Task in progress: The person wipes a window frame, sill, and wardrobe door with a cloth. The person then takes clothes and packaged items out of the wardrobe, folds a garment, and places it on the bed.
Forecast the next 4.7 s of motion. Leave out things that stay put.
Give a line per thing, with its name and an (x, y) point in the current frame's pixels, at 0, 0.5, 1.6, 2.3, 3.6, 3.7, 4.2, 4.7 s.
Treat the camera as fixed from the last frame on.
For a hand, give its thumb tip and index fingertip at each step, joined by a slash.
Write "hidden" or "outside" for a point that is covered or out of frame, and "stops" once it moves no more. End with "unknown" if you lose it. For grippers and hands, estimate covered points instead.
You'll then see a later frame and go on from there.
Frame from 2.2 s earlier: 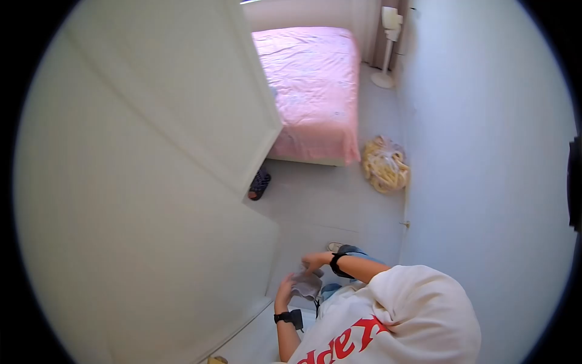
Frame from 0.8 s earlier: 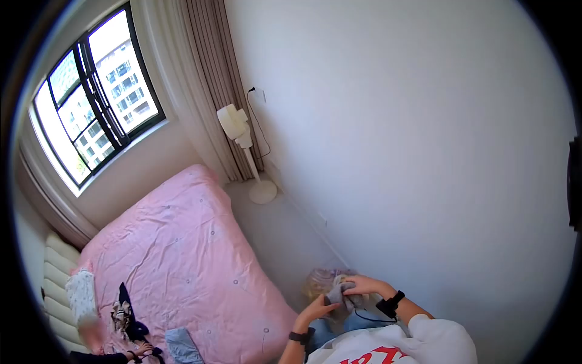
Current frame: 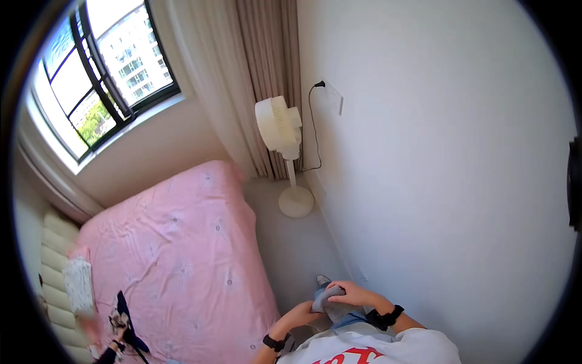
grey cleaning cloth: (326, 298) (300, 193) (191, 105) (190, 96) (144, 108) (147, 109) (135, 116) (151, 106)
left hand: (324, 315)/(321, 311) (296, 209)/(298, 208) (191, 112)/(192, 112) (189, 105)/(189, 105) (144, 113)/(144, 115) (144, 112)/(144, 115) (134, 117)/(132, 117) (151, 105)/(150, 105)
right hand: (330, 300)/(328, 290) (306, 188)/(303, 179) (191, 95)/(191, 91) (194, 87)/(191, 83) (146, 103)/(144, 101) (149, 107)/(149, 103) (137, 117)/(138, 112) (151, 106)/(152, 103)

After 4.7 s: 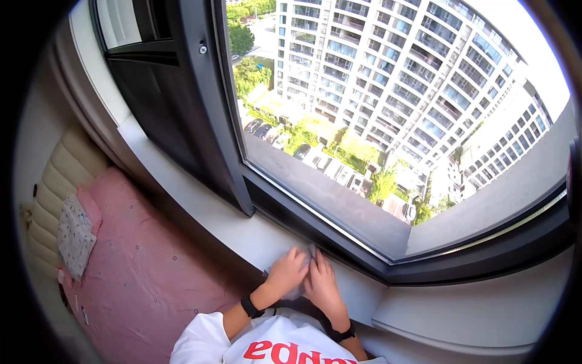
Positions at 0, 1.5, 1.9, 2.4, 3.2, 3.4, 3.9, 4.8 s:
grey cleaning cloth: (305, 270) (237, 259) (240, 260) (240, 259) (241, 257) (236, 249) (293, 278) (373, 262)
left hand: (306, 266)/(305, 256) (230, 249)/(239, 241) (233, 250)/(239, 242) (235, 248)/(244, 242) (232, 243)/(238, 237) (231, 241)/(237, 235) (283, 271)/(290, 266) (345, 263)/(360, 259)
right hand: (306, 277)/(313, 259) outside outside outside (245, 219)/(240, 206) (248, 252)/(260, 241) (288, 273)/(305, 269) (367, 272)/(380, 265)

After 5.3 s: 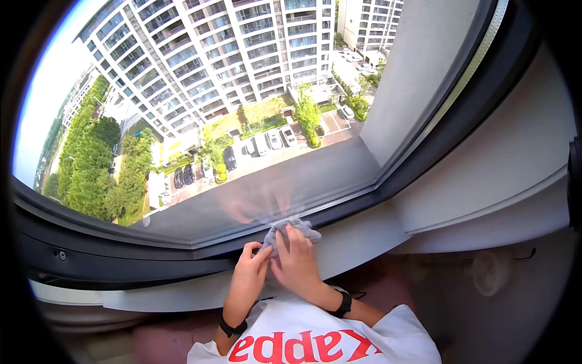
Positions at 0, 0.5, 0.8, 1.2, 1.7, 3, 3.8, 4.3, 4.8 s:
grey cleaning cloth: (289, 234) (245, 251) (238, 229) (304, 191) (353, 199) (291, 228) (285, 216) (336, 188) (329, 188)
left hand: (266, 260)/(269, 248) (239, 293)/(242, 286) (240, 279)/(245, 275) (325, 234)/(332, 216) (336, 236)/(356, 215) outside (290, 261)/(290, 238) (348, 243)/(370, 215) (335, 247)/(354, 231)
right hand: (276, 259)/(280, 234) (241, 286)/(230, 266) (237, 258)/(231, 238) (304, 192)/(321, 158) (344, 210)/(374, 196) (276, 236)/(328, 206) (282, 250)/(265, 237) (323, 211)/(331, 180) (315, 182)/(331, 141)

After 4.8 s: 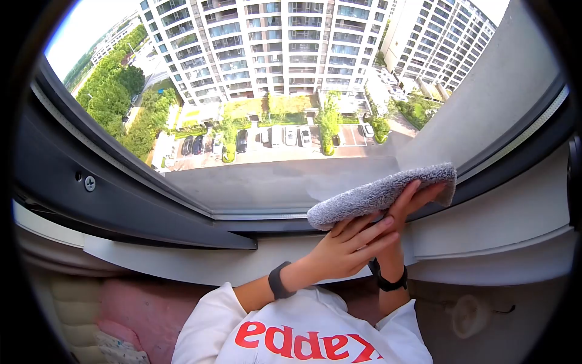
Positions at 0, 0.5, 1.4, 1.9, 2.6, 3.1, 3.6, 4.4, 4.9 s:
grey cleaning cloth: (382, 195) (280, 192) (338, 213) (383, 212) (396, 190) (398, 138) (492, 133) (468, 190) (452, 196)
left hand: (365, 247)/(391, 236) (283, 257)/(278, 237) (346, 264)/(364, 246) (373, 243)/(393, 228) (367, 233)/(373, 211) (385, 248)/(388, 208) (452, 221)/(465, 195) (441, 237)/(446, 221) (435, 236)/(438, 209)
right hand: (374, 187)/(400, 158) (258, 221)/(231, 202) (328, 234)/(340, 210) (380, 237)/(407, 210) (379, 238)/(397, 197) (360, 210)/(400, 118) (475, 161)/(520, 110) (448, 204)/(486, 180) (416, 232)/(425, 194)

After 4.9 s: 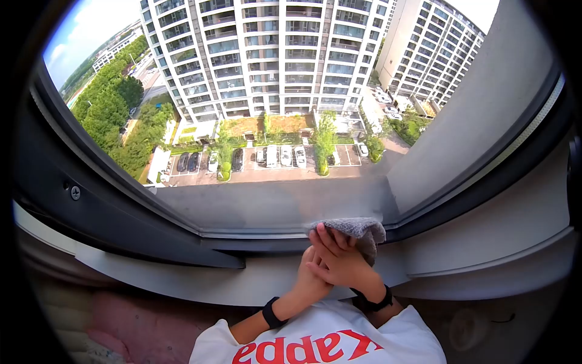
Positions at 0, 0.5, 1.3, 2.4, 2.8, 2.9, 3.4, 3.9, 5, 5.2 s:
grey cleaning cloth: (353, 236) (281, 238) (343, 204) (389, 223) (387, 237) (365, 247) (333, 273) (298, 274) (398, 262) (397, 262)
left hand: (336, 270)/(336, 247) (302, 277)/(290, 257) (329, 228)/(318, 220) (375, 248)/(385, 235) (367, 265)/(375, 248) (349, 278)/(354, 260) (320, 303)/(322, 282) (289, 303)/(282, 280) (391, 286)/(402, 255) (391, 286)/(403, 254)
right hand: (309, 266)/(309, 235) (253, 268)/(229, 241) (303, 268)/(320, 221) (377, 250)/(401, 220) (377, 264)/(383, 235) (365, 274)/(360, 250) (333, 295)/(325, 267) (300, 303)/(288, 268) (395, 282)/(409, 248) (388, 284)/(406, 248)

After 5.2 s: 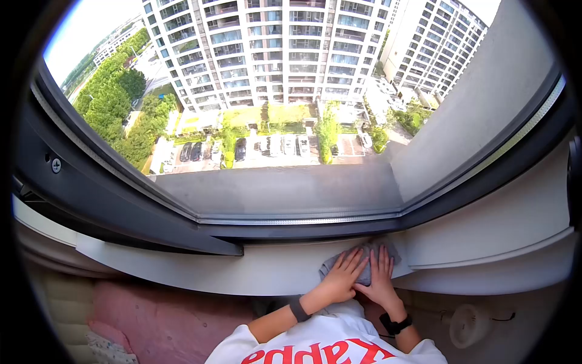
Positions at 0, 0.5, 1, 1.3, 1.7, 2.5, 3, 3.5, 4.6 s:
grey cleaning cloth: (362, 264) (341, 261) (292, 270) (269, 276) (256, 285) (212, 284) (147, 270) (142, 266) (81, 243)
left hand: (354, 288)/(367, 257) (334, 285)/(343, 254) (295, 300)/(290, 268) (270, 306)/(257, 278) (244, 302)/(239, 288) (202, 292)/(195, 279) (142, 279)/(139, 267) (138, 278)/(134, 268) (80, 255)/(77, 248)
right hand: (353, 286)/(373, 250) (330, 281)/(351, 249) (291, 296)/(295, 260) (272, 301)/(260, 270) (270, 304)/(245, 287) (226, 303)/(204, 285) (154, 294)/(138, 269) (145, 288)/(132, 264) (82, 253)/(76, 241)

